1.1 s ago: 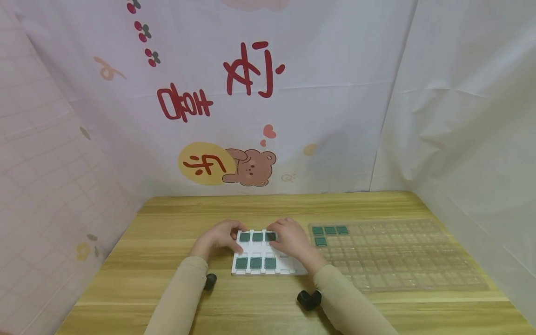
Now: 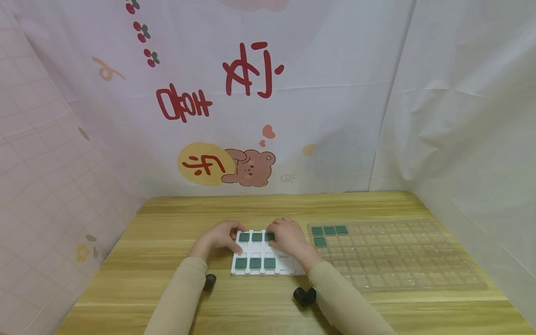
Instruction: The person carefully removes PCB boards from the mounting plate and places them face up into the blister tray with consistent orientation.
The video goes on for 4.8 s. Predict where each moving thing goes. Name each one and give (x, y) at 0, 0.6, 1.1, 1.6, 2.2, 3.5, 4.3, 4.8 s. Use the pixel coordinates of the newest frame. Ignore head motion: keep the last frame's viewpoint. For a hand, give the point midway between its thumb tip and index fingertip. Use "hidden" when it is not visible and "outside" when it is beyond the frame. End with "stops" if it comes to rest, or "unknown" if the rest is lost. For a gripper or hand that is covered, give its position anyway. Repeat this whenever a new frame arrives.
small green square PCB: (270, 236) (270, 237) (270, 236) (270, 236) (270, 234) (279, 231) (298, 231) (309, 230)
right hand: (269, 240) (269, 239) (268, 239) (269, 238) (270, 237) (278, 233) (297, 233) (309, 232)

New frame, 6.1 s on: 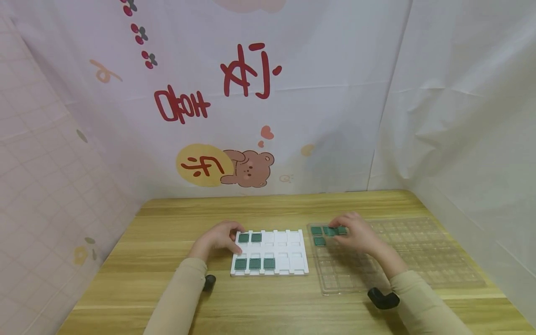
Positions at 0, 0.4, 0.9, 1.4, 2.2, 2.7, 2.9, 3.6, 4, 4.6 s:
right hand: (334, 234) (337, 235) (337, 239) (335, 241) (334, 240) (333, 234) (332, 233) (320, 231) (309, 231) (293, 236)

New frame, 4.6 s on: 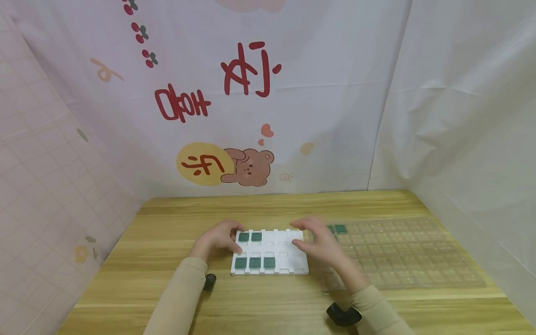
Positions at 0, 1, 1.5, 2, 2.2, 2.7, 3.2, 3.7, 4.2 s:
right hand: (293, 235) (271, 257) (270, 265) stops

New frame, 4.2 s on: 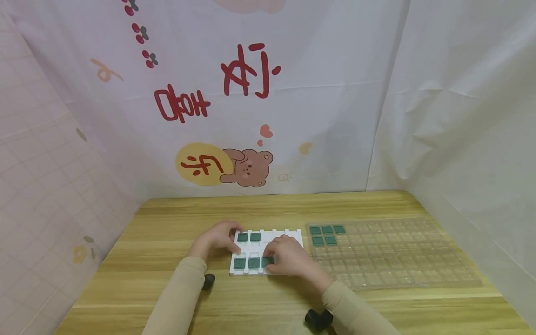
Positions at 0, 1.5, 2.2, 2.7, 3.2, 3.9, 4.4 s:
small green square PCB: (268, 262) (279, 244) (295, 240) (314, 234) (329, 233) (341, 230) (343, 232)
right hand: (267, 265) (279, 248) (295, 244) (313, 237) (329, 234) (342, 232) (344, 234)

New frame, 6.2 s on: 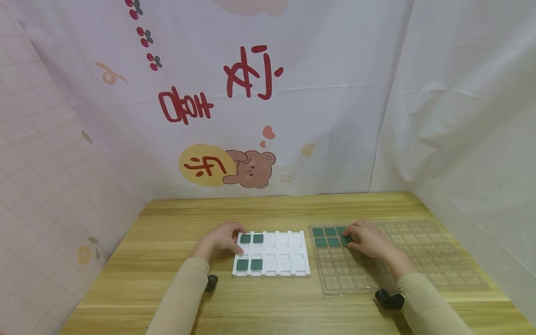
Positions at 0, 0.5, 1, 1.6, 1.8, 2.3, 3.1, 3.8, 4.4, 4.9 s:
right hand: (348, 242) (348, 242) (347, 241) (343, 237) (339, 236) (327, 234) (295, 235) (274, 238) (259, 239) (256, 239)

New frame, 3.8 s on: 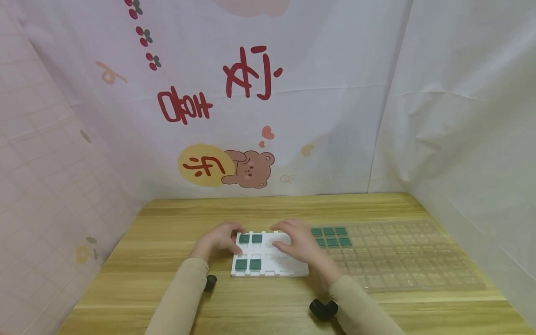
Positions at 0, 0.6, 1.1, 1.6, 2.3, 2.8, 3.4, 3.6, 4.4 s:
right hand: (272, 238) (257, 239) stops

